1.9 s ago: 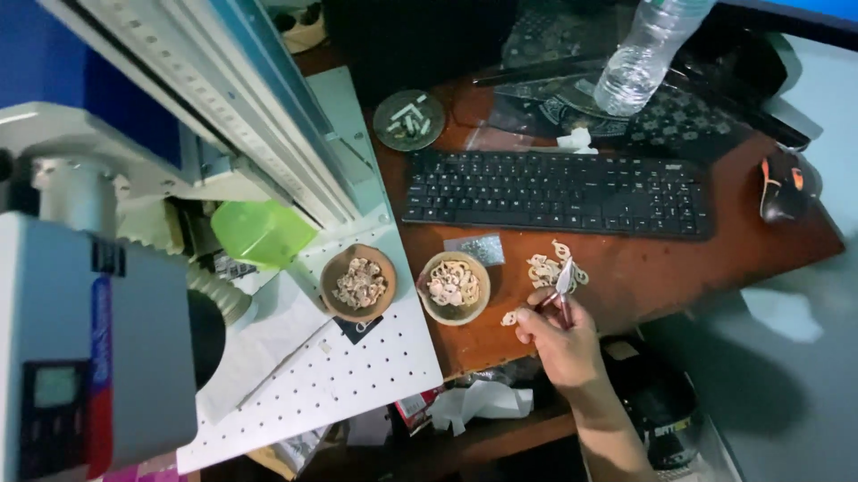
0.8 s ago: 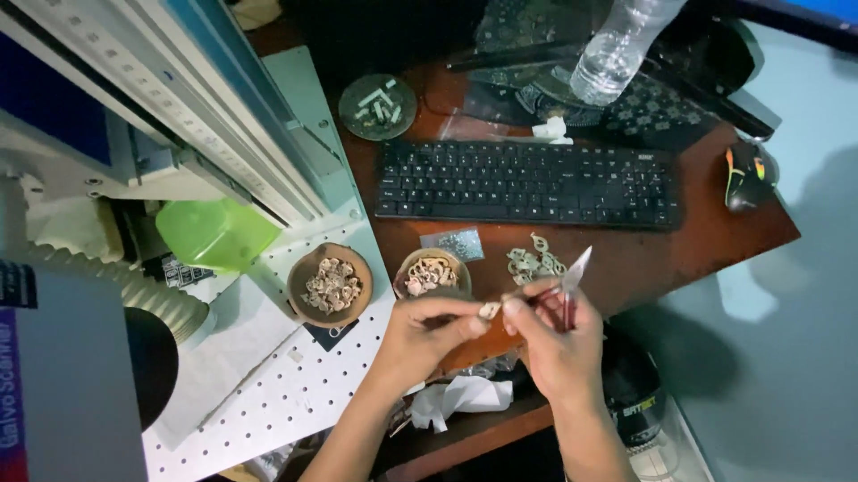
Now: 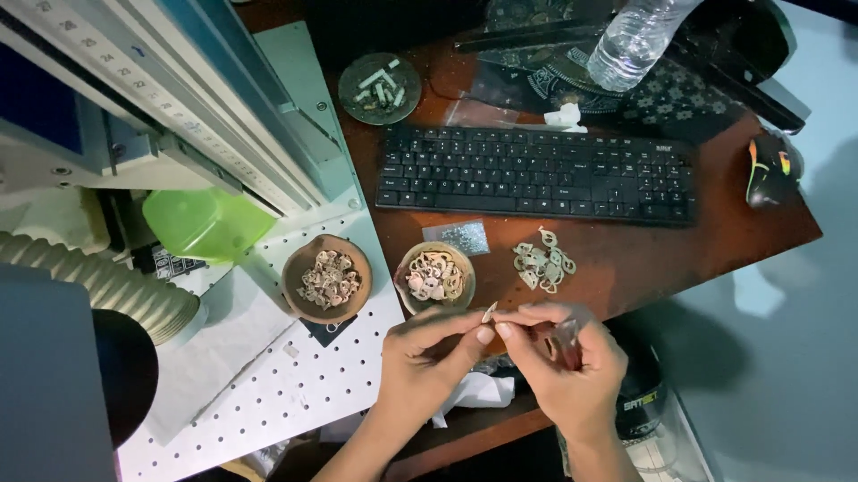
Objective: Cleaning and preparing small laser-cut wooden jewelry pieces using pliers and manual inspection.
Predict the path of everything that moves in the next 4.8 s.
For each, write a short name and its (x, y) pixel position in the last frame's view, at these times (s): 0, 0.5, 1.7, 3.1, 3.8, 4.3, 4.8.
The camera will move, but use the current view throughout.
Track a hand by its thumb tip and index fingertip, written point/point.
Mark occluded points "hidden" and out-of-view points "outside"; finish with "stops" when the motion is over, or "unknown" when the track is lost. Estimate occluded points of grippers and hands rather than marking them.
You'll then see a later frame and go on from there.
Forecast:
red-handled pliers: (567, 340) (554, 361) (541, 319) (568, 399) (570, 414) (574, 411) (589, 376)
small laser-cut wooden piece: (489, 313) (493, 325) (467, 291) (505, 345) (506, 353) (506, 354) (508, 361)
left hand: (487, 335)/(490, 315) (487, 345)/(490, 326) (459, 302)/(464, 303) (498, 363)/(505, 353) (498, 368)/(505, 358) stops
right hand: (504, 328)/(521, 314) (502, 338)/(527, 313) (501, 319)/(509, 304) (512, 356)/(535, 350) (516, 366)/(535, 354) (515, 364)/(533, 354) (518, 366)/(547, 326)

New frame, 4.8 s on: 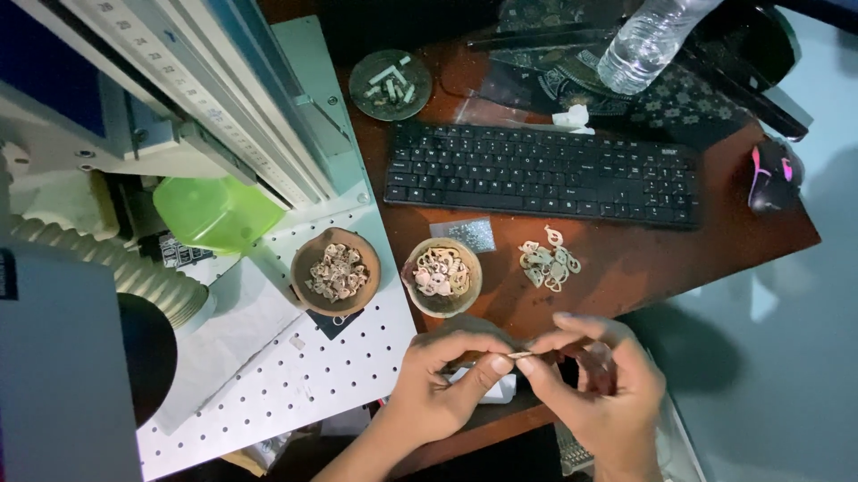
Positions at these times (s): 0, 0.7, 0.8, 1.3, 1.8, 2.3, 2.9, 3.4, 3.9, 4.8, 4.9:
red-handled pliers: (598, 371) (556, 306) (556, 308) (563, 340) (593, 376) (576, 416) (582, 419) (585, 423) (581, 422) (609, 453) (601, 456)
small laser-cut wooden piece: (519, 355) (508, 345) (506, 353) (505, 376) (495, 392) (497, 409) (495, 409) (497, 408) (502, 411) (503, 404) (507, 404)
left hand: (504, 359)/(512, 355) (508, 363)/(508, 331) (506, 371)/(510, 346) (496, 390)/(501, 364) (490, 410)/(487, 379) (498, 425)/(487, 396) (489, 422)/(488, 395) (488, 421)/(490, 393) (497, 428)/(488, 397) (495, 420)/(486, 399) (502, 427)/(491, 394)
right hand: (527, 361)/(557, 321) (516, 347)/(517, 306) (514, 355)/(514, 314) (523, 378)/(521, 337) (601, 387)/(542, 386) (572, 417)/(604, 432) (572, 416)/(594, 417) (570, 422)/(601, 429) (577, 429)/(608, 426) (593, 466)/(639, 472) (562, 462)/(537, 407)

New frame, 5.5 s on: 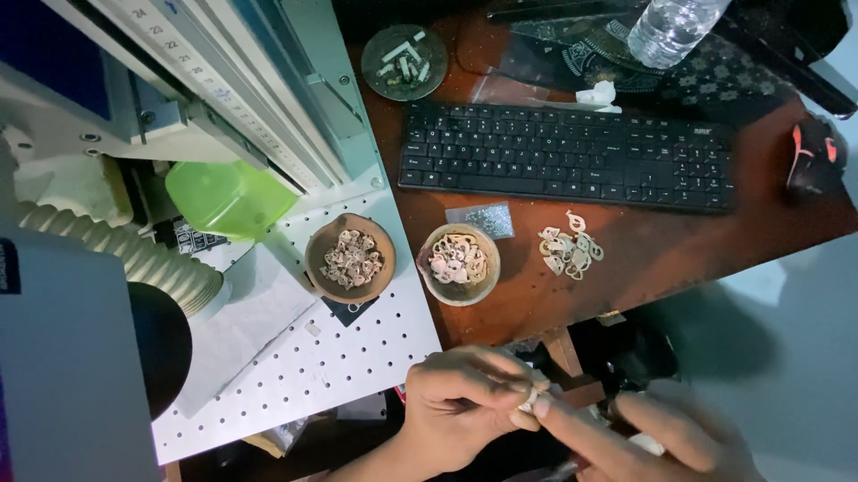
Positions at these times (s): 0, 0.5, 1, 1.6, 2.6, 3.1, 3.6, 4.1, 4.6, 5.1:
red-handled pliers: (590, 463) (592, 463) (600, 407) (603, 405) (603, 414) (608, 406) (613, 406) (617, 410) (630, 403) (602, 406)
left hand: (528, 419)/(518, 394) (530, 422)/(518, 398) (529, 422)/(512, 397) (527, 413)/(517, 398) (518, 399)/(514, 397) (517, 402)/(510, 405) (526, 404)/(521, 399) (537, 421)/(529, 411) (525, 416)/(518, 412) (511, 417)/(515, 398)
right hand: (582, 433)/(546, 406) (584, 442)/(545, 408) (603, 414)/(638, 431) (608, 414)/(639, 419) (598, 422)/(643, 440) (609, 422)/(643, 427) (623, 422)/(654, 422) (630, 420)/(664, 422) (645, 407)/(683, 425) (616, 417)/(645, 413)

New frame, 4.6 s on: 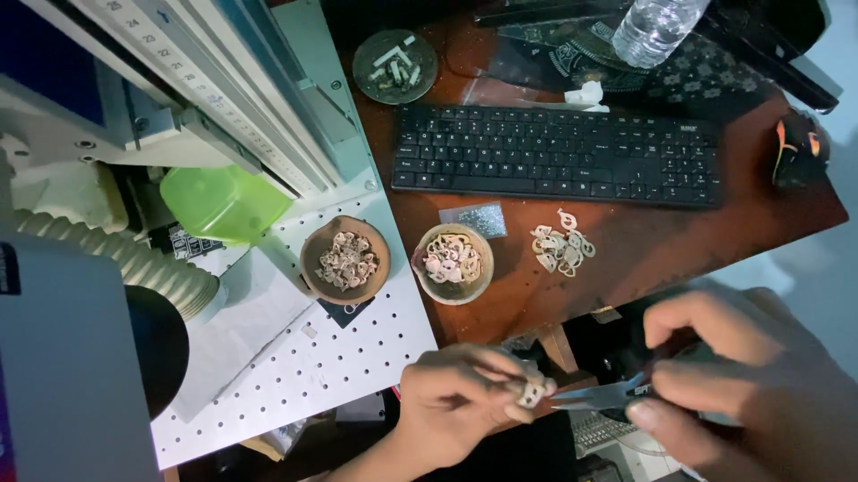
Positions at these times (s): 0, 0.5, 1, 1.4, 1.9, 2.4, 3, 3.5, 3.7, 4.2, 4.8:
red-handled pliers: (623, 394) (595, 397) (594, 398) (595, 406) (593, 407) (600, 402) (595, 410) (594, 411) (609, 357) (581, 371) (599, 393)
small laser-cut wooden piece: (531, 394) (520, 398) (523, 403) (526, 410) (522, 407) (521, 407) (527, 413) (526, 414) (513, 384) (509, 422) (520, 440)
left hand: (520, 408)/(512, 403) (506, 409)/(509, 389) (517, 413)/(519, 386) (514, 416)/(523, 390) (511, 412)/(517, 387) (505, 409)/(512, 393) (516, 420)/(517, 400) (514, 423)/(517, 404) (503, 400)/(492, 382) (487, 432)/(486, 419) (511, 453)/(494, 435)
right hand: (637, 397)/(676, 414) (608, 407)/(637, 403) (611, 409)/(638, 402) (605, 411)/(639, 412) (604, 418)/(647, 418) (618, 405)/(642, 403) (614, 421)/(648, 420) (609, 422)/(637, 416) (586, 408)/(556, 370) (536, 409)/(589, 433) (540, 437)/(616, 457)

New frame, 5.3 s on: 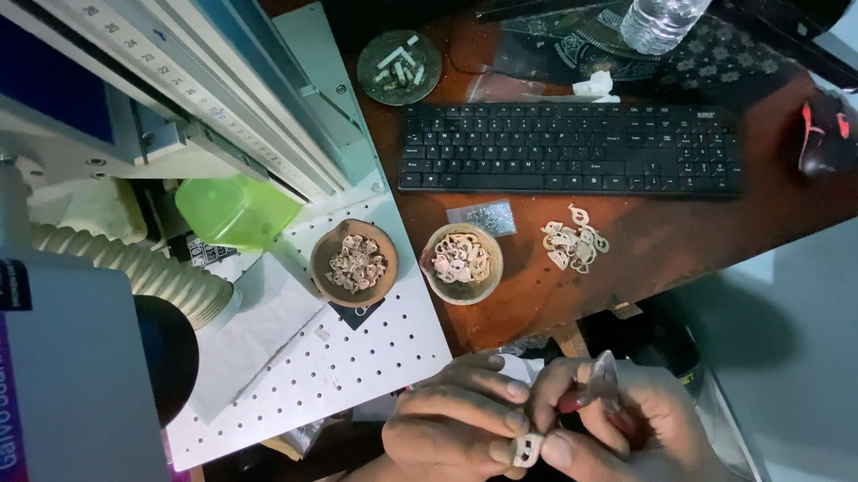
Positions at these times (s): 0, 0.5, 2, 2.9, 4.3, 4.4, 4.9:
red-handled pliers: (603, 391) (600, 392) (548, 368) (548, 375) (584, 296) (581, 292) (596, 240)
small laser-cut wooden piece: (527, 450) (542, 448) (513, 338) (505, 335) (535, 325) (535, 322) hidden
left hand: (529, 464)/(506, 452) (530, 459)/(534, 462) (500, 356)/(494, 346) (495, 342)/(487, 340) (536, 336)/(519, 313) (530, 328)/(515, 309) (485, 280)/(486, 271)
right hand: (545, 431)/(603, 453) (549, 434)/(589, 457) (578, 388)/(559, 397) (574, 390)/(554, 399) (553, 329)/(588, 347) (549, 329)/(591, 339) (577, 256)/(593, 270)

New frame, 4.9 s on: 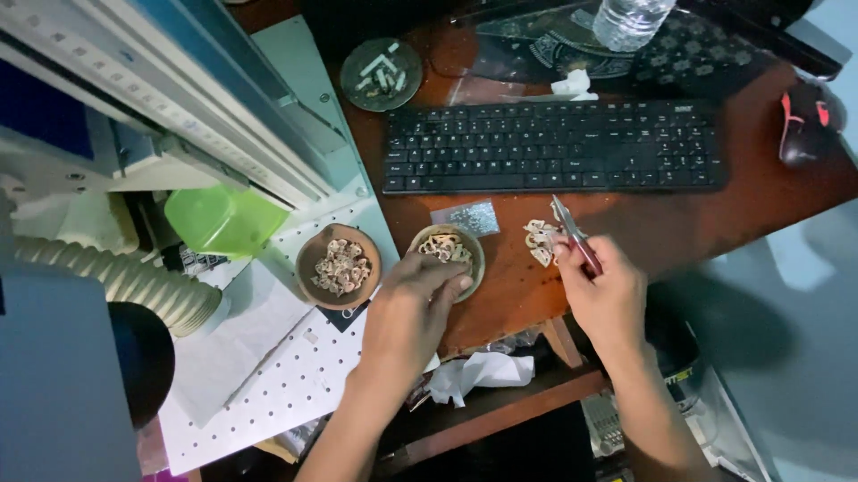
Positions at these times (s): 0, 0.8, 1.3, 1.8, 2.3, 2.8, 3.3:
red-handled pliers: (575, 236) (504, 221) (540, 221) (478, 233) (502, 286) (504, 253) (505, 233)
pale bowl of wooden pieces: (446, 261) (446, 261) (446, 261) (392, 236) (406, 244) (436, 256) (436, 250)
small plastic bag of metal rings: (465, 220) (465, 220) (465, 220) (465, 220) (488, 236) stops
left hand: (466, 280)/(466, 270) (453, 277)/(454, 250) (492, 294)/(472, 212) (455, 263)/(410, 173) (462, 278)/(421, 191) (464, 280)/(454, 216) (474, 280)/(458, 216)
right hand: (558, 253)/(574, 265) (483, 239)/(487, 233) (519, 238)/(524, 232) (490, 251)/(476, 224) (524, 288)/(486, 262) (511, 267)/(507, 264) (504, 251)/(506, 242)

